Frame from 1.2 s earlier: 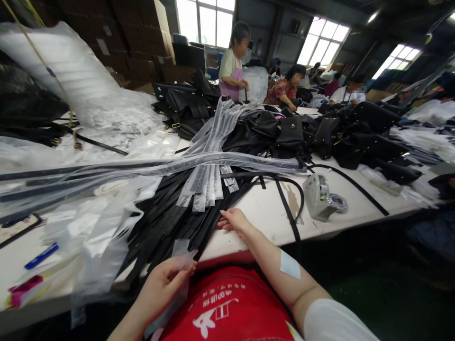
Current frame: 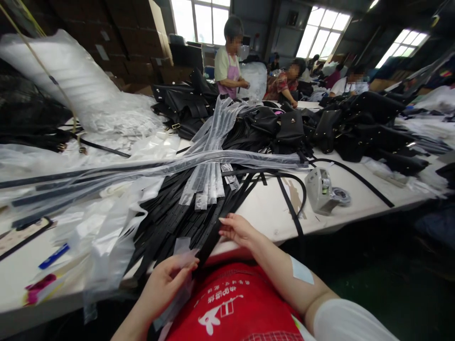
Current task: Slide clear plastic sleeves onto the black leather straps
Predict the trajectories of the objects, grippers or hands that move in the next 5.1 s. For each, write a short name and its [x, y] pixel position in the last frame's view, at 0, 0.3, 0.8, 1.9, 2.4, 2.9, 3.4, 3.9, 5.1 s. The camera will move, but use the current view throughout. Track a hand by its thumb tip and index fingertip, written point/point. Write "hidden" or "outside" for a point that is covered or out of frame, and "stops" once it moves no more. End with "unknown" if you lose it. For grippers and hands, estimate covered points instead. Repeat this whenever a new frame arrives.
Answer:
clear plastic sleeve: [181, 273] [182, 267] [185, 267] [179, 269] [193, 261] [214, 244] [181, 280] [155, 317] [162, 297]
black leather strap: [220, 224] [226, 223] [232, 222] [236, 212] [226, 211] [224, 219] [249, 219] [222, 229] [226, 224]
left hand: [193, 266]/[198, 265] [194, 262]/[198, 261] [197, 262]/[202, 260] [188, 266]/[195, 267] [202, 271]/[207, 278] [224, 250]/[223, 262] [190, 272]/[193, 289] [165, 319]/outside [179, 283]/[182, 295]
right hand: [217, 221]/[219, 222] [220, 224]/[221, 231] [228, 211]/[233, 210] [232, 211]/[227, 216] [224, 210]/[220, 214] [213, 231]/[211, 238] [247, 202]/[236, 228] [225, 201]/[214, 224] [252, 196]/[241, 209]

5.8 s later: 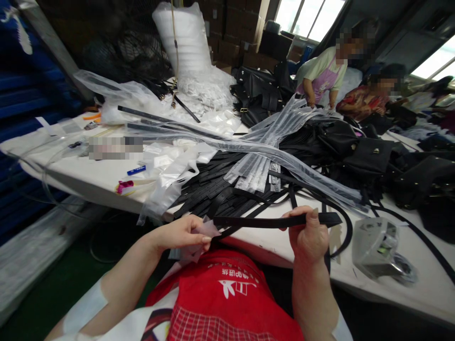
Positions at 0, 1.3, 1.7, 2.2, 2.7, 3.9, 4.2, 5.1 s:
clear plastic sleeve: [196, 242] [214, 258] [204, 266] [214, 257] [204, 248] [205, 250] [209, 251] [208, 256]
black leather strap: [291, 221] [251, 217] [252, 219] [252, 213] [255, 213] [263, 212] [245, 217] [260, 215]
left hand: [211, 241]/[207, 252] [227, 242]/[231, 228] [228, 240]/[230, 254] [231, 226]/[230, 244] [227, 221]/[227, 236] [239, 219]/[234, 234] [239, 217]/[235, 230] [244, 220]/[234, 234]
right hand: [315, 210]/[293, 215] [245, 219]/[245, 220] [244, 217]/[238, 217] [236, 211]/[244, 220] [261, 195]/[250, 207] [283, 188]/[277, 202] [267, 196]/[257, 210] [277, 194]/[262, 201]

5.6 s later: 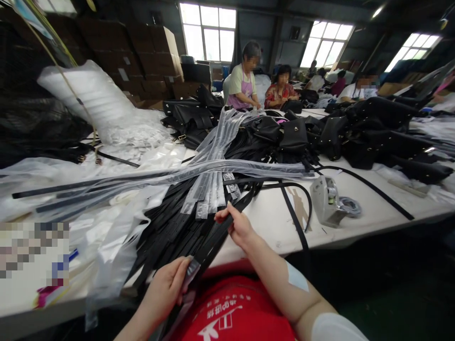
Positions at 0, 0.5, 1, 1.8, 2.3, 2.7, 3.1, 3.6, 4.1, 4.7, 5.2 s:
clear plastic sleeve: [179, 301] [178, 318] [178, 318] [183, 308] [193, 290] [187, 288] [183, 262] [201, 229] [193, 231] [187, 229] [179, 229]
black leather strap: [217, 235] [215, 239] [215, 235] [213, 241] [214, 242] [212, 234] [214, 201] [219, 182] [215, 176] [212, 185] [196, 198]
left hand: [193, 261]/[193, 278] [201, 249]/[205, 262] [202, 246]/[205, 261] [206, 245]/[210, 255] [206, 246]/[208, 258] [205, 226]/[209, 238] [207, 192]/[213, 207] [213, 174]/[221, 192] [217, 157]/[227, 179] [223, 127]/[229, 158] [225, 110]/[231, 142]
right hand: [227, 204]/[221, 220] [199, 237]/[187, 250] [203, 232]/[190, 241] [218, 213]/[206, 224] [215, 219]/[202, 231] [212, 204]/[196, 209] [211, 167]/[192, 179] [222, 132]/[202, 154] [250, 65]/[245, 114] [246, 6]/outside [238, 41]/[221, 71]

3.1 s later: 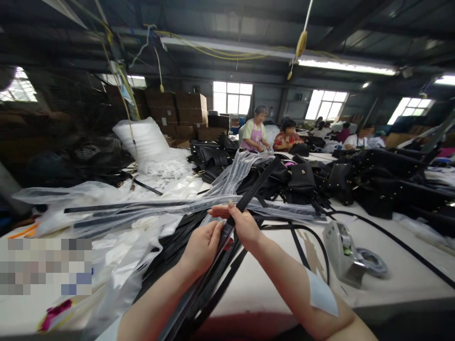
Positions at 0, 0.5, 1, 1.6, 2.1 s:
clear plastic sleeve: [196, 289] [215, 257] [210, 256] [208, 251] [202, 250]
black leather strap: [227, 232] [234, 215] [233, 210] [230, 217] [218, 226]
left hand: [222, 223]/[225, 239] [230, 208]/[233, 225] [235, 196]/[240, 214] [242, 177]/[244, 197] [244, 168]/[246, 187]
right hand: [229, 203]/[212, 211] [240, 179]/[223, 192] [260, 147]/[256, 169] [258, 128]/[265, 115] [253, 140]/[243, 147]

